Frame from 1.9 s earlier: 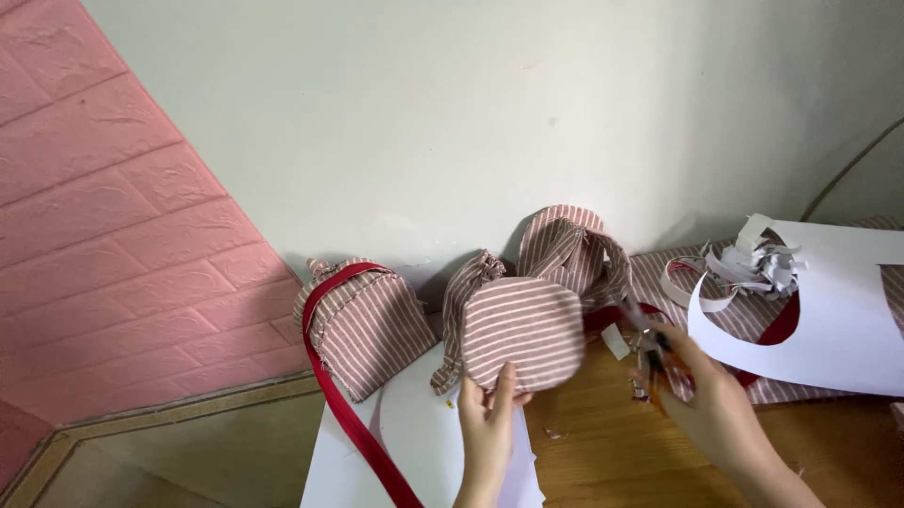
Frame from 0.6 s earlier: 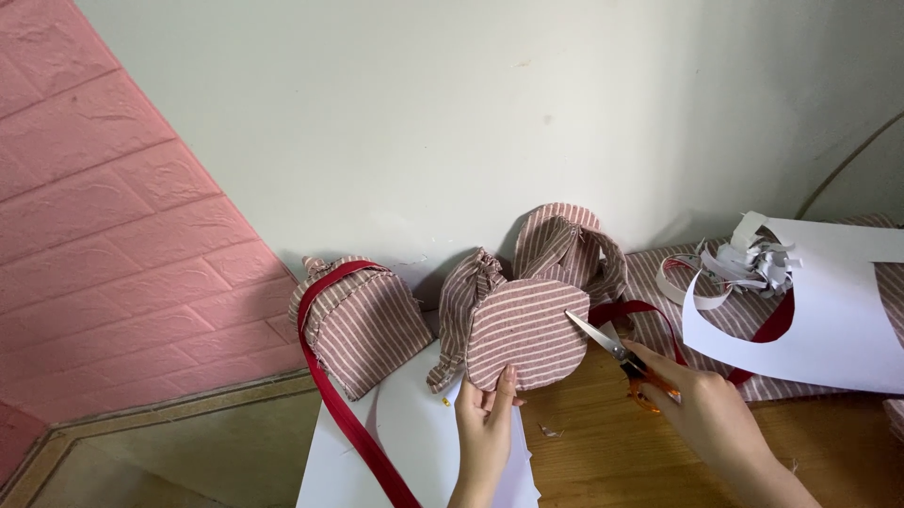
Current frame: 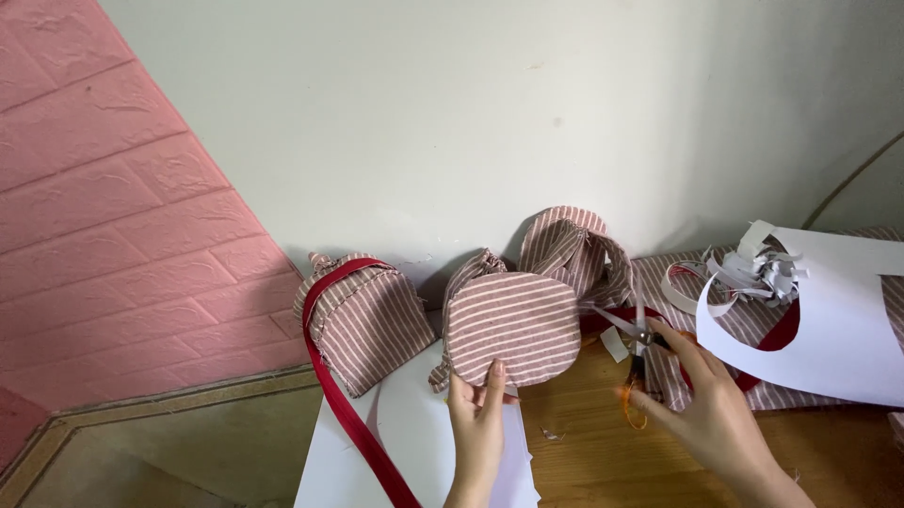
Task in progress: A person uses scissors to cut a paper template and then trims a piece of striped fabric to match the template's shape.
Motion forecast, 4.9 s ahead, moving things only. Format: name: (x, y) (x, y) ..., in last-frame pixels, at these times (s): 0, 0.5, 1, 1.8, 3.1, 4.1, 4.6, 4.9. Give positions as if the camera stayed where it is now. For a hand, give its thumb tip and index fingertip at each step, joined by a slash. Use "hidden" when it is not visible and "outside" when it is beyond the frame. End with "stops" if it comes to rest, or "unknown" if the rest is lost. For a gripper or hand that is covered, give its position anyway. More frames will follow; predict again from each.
rounded pink striped fabric piece: (513, 329) (505, 326) (499, 325) (529, 356) (500, 372) (513, 399) (505, 395) (506, 399)
orange-handled scissors: (643, 343) (623, 362) (624, 367) (629, 346) (594, 368) (588, 372) stops
left hand: (498, 367)/(490, 355) (490, 364)/(479, 346) (488, 365)/(483, 357) (490, 363)/(468, 335) (451, 362)/(434, 344) (478, 371)/(466, 343) (466, 367)/(453, 341) (467, 369)/(455, 343)
right hand: (624, 399)/(650, 318) (632, 406)/(627, 334) (645, 404)/(631, 344) (625, 398)/(646, 321) (590, 340)/(579, 355) (594, 389)/(586, 390) (596, 389)/(579, 398) (594, 394)/(579, 399)

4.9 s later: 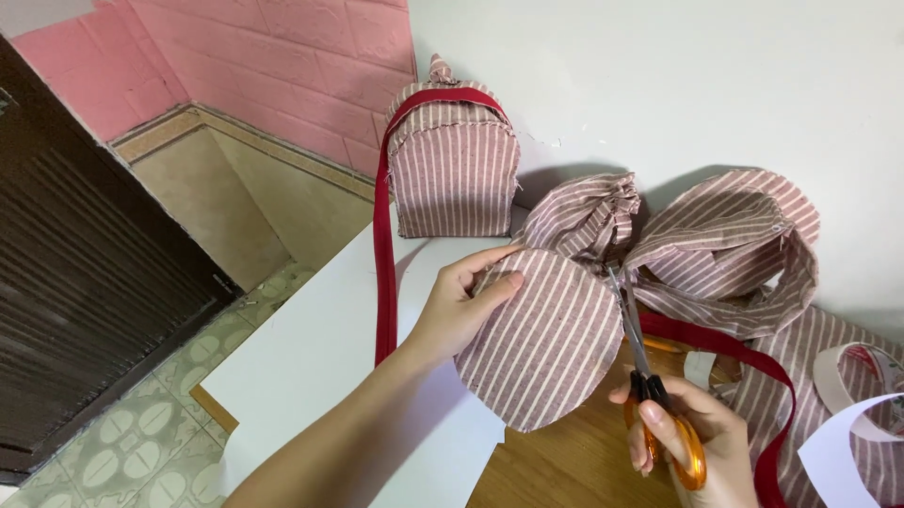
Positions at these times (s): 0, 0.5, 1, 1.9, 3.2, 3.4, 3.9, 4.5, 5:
rounded pink striped fabric piece: (540, 339) (538, 342) (539, 336) (533, 302) (534, 303) (531, 303) (530, 308) stops
orange-handled scissors: (644, 378) (637, 379) (639, 375) (638, 374) (638, 375) (642, 373) (632, 362) (640, 358) (644, 361)
left hand: (522, 281)/(527, 249) (522, 283)/(528, 250) (519, 280)/(525, 249) (501, 263)/(503, 230) stops
right hand: (640, 404)/(616, 393) (627, 405)/(612, 396) (624, 405)/(622, 383) (613, 410)/(643, 353) (617, 410)/(641, 354) (618, 411)/(644, 355) (608, 409)/(639, 344) (631, 403)/(654, 345) (643, 400)/(659, 346)

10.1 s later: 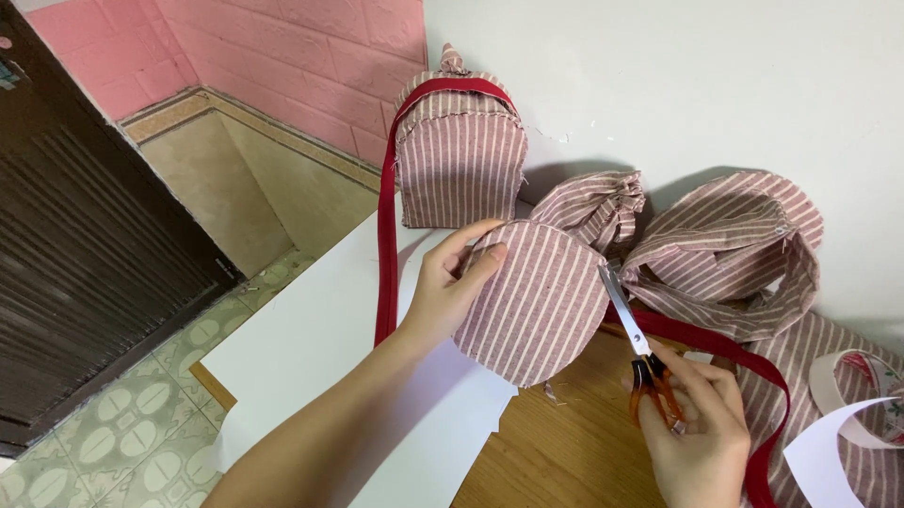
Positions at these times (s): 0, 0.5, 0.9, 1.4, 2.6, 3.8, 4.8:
right hand: (630, 393)/(657, 343) (636, 393)/(660, 343) (645, 395)/(663, 344) (645, 392)/(662, 344) (652, 391)/(665, 343) (632, 393)/(657, 342) (636, 392)/(657, 343)

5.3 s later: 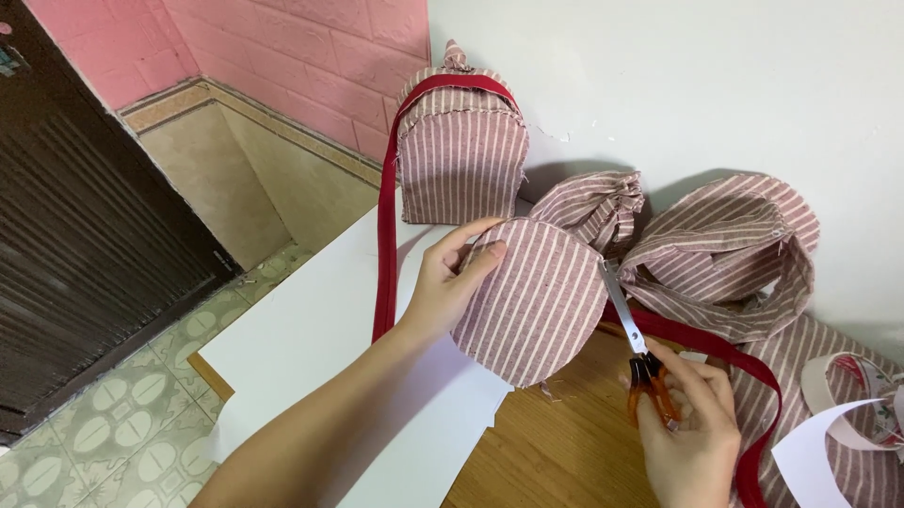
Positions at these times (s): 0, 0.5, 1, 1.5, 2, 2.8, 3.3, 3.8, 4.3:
rounded pink striped fabric piece: (528, 302) (529, 301) (529, 302) (531, 302) (527, 300) (529, 300) (519, 299) (511, 304) (507, 311)
orange-handled scissors: (641, 354) (642, 355) (643, 356) (657, 351) (638, 354) (646, 356) (641, 357) (620, 366) (604, 367)
left hand: (502, 252)/(504, 219) (502, 251)/(505, 219) (503, 252)/(504, 219) (503, 252)/(503, 219) (501, 250)/(501, 218) (500, 249)/(502, 219) (495, 244)/(494, 221) (505, 258)/(520, 242) (511, 270)/(531, 256)
right hand: (634, 392)/(652, 343) (637, 391)/(654, 343) (637, 393)/(655, 344) (629, 385)/(666, 338) (628, 390)/(651, 341) (634, 388)/(659, 342) (616, 393)/(649, 340) (608, 405)/(621, 348) (593, 405)/(611, 352)

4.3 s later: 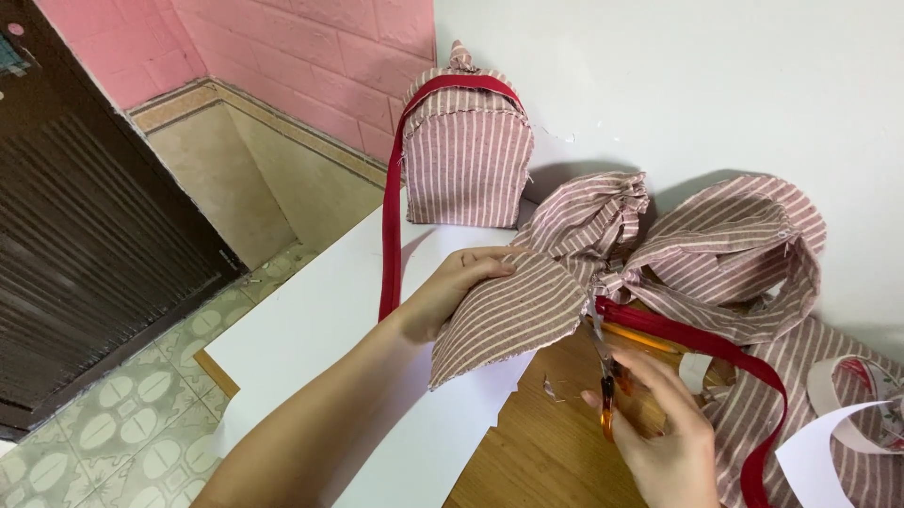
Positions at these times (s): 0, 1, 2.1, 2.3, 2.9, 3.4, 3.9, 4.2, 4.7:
rounded pink striped fabric piece: (511, 310) (518, 305) (580, 334) (585, 334) (587, 334) (594, 336) (586, 335) (586, 346) (584, 343)
orange-handled scissors: (607, 367) (621, 362) (670, 379) (676, 379) (675, 379) (679, 378) (664, 381) (640, 380) (640, 381)
left hand: (515, 269)/(535, 256) (510, 258)/(525, 244) (529, 277)/(547, 263) (521, 267)/(552, 277) (531, 288)/(565, 293) (536, 296)/(570, 289) (537, 293)/(579, 298) (557, 326)/(590, 304) (570, 352)/(587, 308)
right hand: (596, 405)/(615, 352) (607, 401)/(627, 352) (621, 378)/(642, 368) (629, 378)/(653, 364) (630, 378)/(653, 361) (631, 379)/(660, 369) (618, 384)/(645, 377) (599, 391)/(621, 369) (594, 387)/(615, 375)

